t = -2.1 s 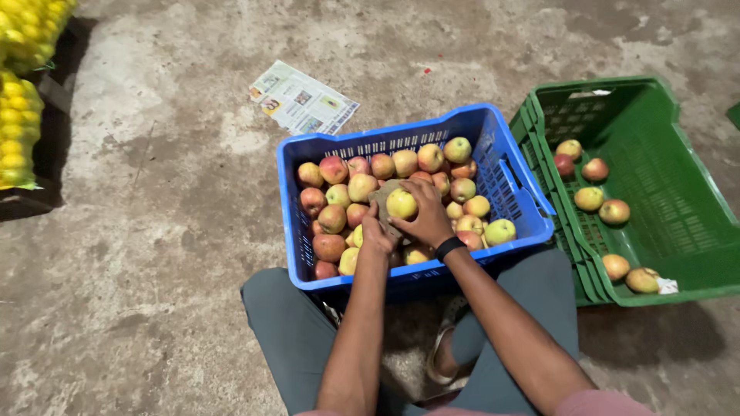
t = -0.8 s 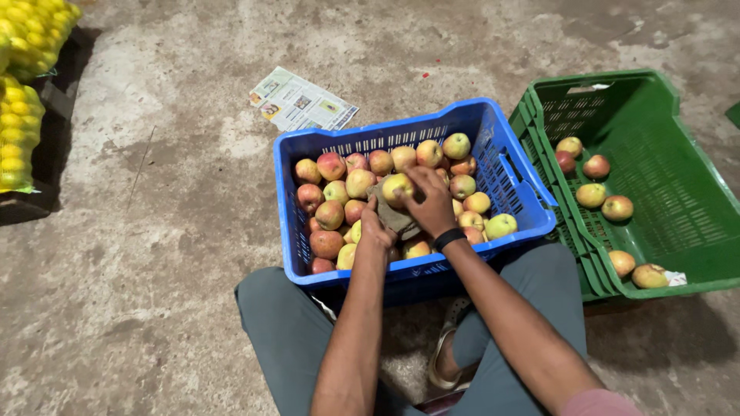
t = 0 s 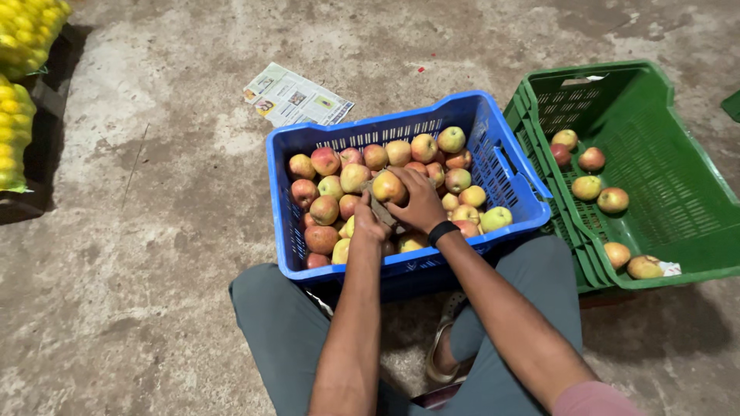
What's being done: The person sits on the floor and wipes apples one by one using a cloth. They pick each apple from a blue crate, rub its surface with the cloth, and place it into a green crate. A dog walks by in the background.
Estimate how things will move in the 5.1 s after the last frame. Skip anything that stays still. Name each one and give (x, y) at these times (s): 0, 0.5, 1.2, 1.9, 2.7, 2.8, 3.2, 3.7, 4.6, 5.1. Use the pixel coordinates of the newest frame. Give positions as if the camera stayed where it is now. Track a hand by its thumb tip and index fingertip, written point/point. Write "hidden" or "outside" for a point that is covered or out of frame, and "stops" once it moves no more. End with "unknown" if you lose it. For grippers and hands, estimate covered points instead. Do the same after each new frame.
brown wiping cloth: (379, 208) (381, 207) (380, 200) (384, 199) (402, 184) (391, 189) (388, 188) (383, 190) (381, 208) (381, 207)
red and yellow apple: (390, 188) (389, 184) (391, 195) (387, 192) (389, 205) (389, 200) (392, 205) (393, 200) (395, 186) (390, 191)

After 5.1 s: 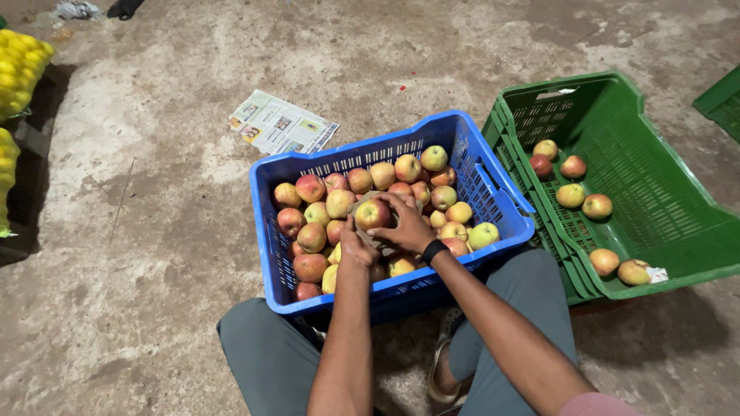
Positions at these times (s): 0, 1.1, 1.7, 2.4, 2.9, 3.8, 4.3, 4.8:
right hand: (371, 235)/(377, 196) (367, 229)/(378, 194) (373, 223)/(390, 194) (376, 227)/(387, 195) (385, 230)/(380, 197) (379, 232)/(373, 200) (378, 228)/(375, 200) (372, 230)/(383, 200)

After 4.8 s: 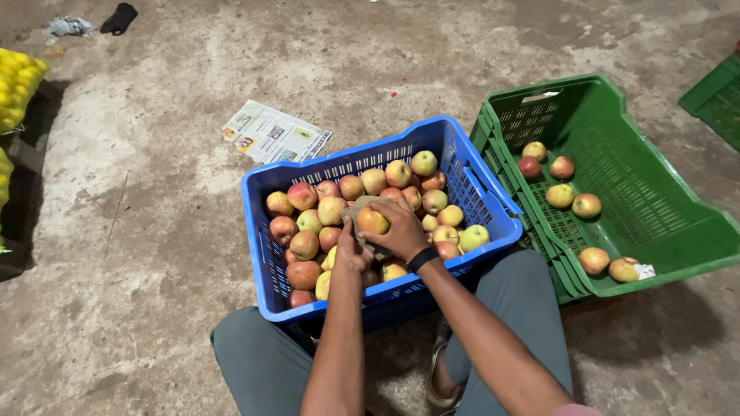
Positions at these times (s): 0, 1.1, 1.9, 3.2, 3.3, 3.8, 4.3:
brown wiping cloth: (360, 220) (377, 224) (383, 225) (379, 224) (379, 224) (380, 223) (373, 218)
red and yellow apple: (372, 221) (431, 172) (549, 208) (562, 236) stops
green apple with red blush: (473, 239) (473, 239) (473, 239) hidden hidden (461, 241) (394, 206)
left hand: (347, 217)/(370, 214) (345, 217)/(366, 211) (361, 218)/(373, 215) (369, 222)/(371, 215) (369, 222)/(371, 216) (369, 221)/(370, 215) (357, 218)/(373, 209)
right hand: (362, 235)/(371, 205) (414, 187)/(445, 147) (536, 204)/(538, 205) (439, 235)/(443, 217) (438, 238)/(448, 220) (458, 260)/(455, 241) (398, 227)/(388, 189)

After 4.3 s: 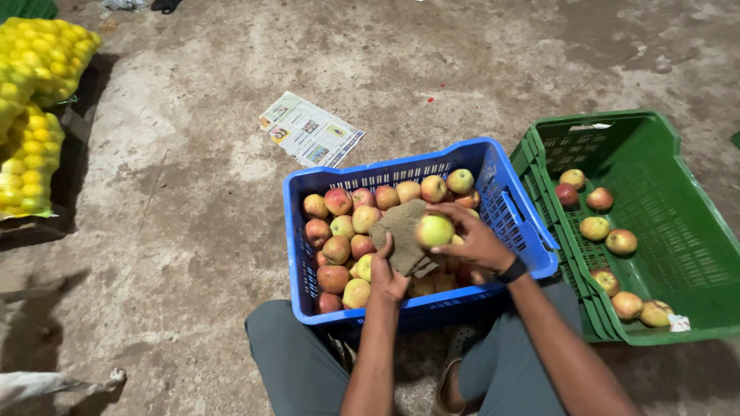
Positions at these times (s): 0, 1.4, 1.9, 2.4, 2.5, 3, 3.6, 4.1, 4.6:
brown wiping cloth: (405, 235) (389, 239) (398, 238) (393, 234) (394, 234) (391, 242) (392, 252) stops
green apple with red blush: (434, 231) (405, 254) (408, 259) (405, 249) (404, 252) (406, 248) stops
left hand: (389, 234)/(405, 225) (381, 243)/(394, 231) stops
right hand: (434, 253)/(427, 212) (410, 251)/(409, 231) (405, 269)/(404, 238) (405, 268)/(410, 229) (406, 268)/(406, 232) (407, 259)/(411, 228) (403, 257)/(412, 224) (405, 254)/(413, 227) (407, 252)/(411, 223)

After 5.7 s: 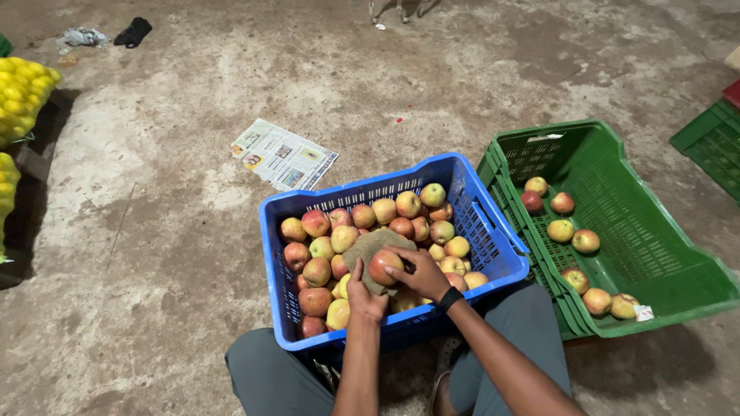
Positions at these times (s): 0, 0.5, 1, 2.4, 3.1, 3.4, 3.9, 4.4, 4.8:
brown wiping cloth: (375, 253) (370, 256) (368, 259) (357, 269) (362, 268) (362, 269) (360, 266) (360, 263) (371, 256)
green apple with red blush: (386, 267) (385, 269) (383, 266) (370, 271) (376, 265) (372, 267) (372, 274) (378, 278) (389, 270)
right hand: (386, 274)/(386, 245) (381, 281)/(384, 247) (377, 287)/(383, 248) (371, 291)/(373, 255) (376, 280)/(380, 246) (376, 274)/(377, 243) (374, 290)/(372, 249) (375, 296)/(375, 259) (379, 289)/(397, 249)

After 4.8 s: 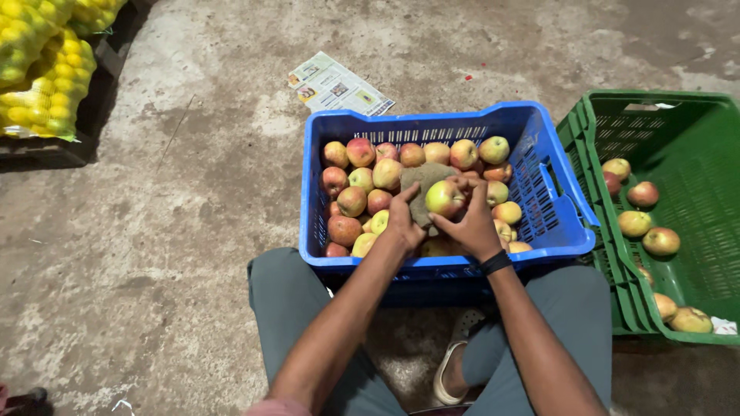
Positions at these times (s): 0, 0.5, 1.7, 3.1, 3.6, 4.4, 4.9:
brown wiping cloth: (424, 188) (410, 198) (411, 189) (417, 189) (408, 184) (411, 189) (422, 197)
green apple with red blush: (445, 199) (422, 219) (420, 205) (432, 205) (422, 193) (420, 207) (426, 211)
left hand: (419, 183)/(438, 180) (394, 193)/(413, 187) (396, 187)/(415, 181) (406, 186)/(421, 182) (397, 179)/(415, 174) (396, 186)/(414, 180) (409, 189)/(428, 187)
right hand: (431, 216)/(459, 178) (421, 229)/(420, 193) (419, 222)/(434, 175) (421, 210)/(448, 171) (427, 221)/(424, 181) (423, 222)/(421, 191) (426, 220)/(437, 176)

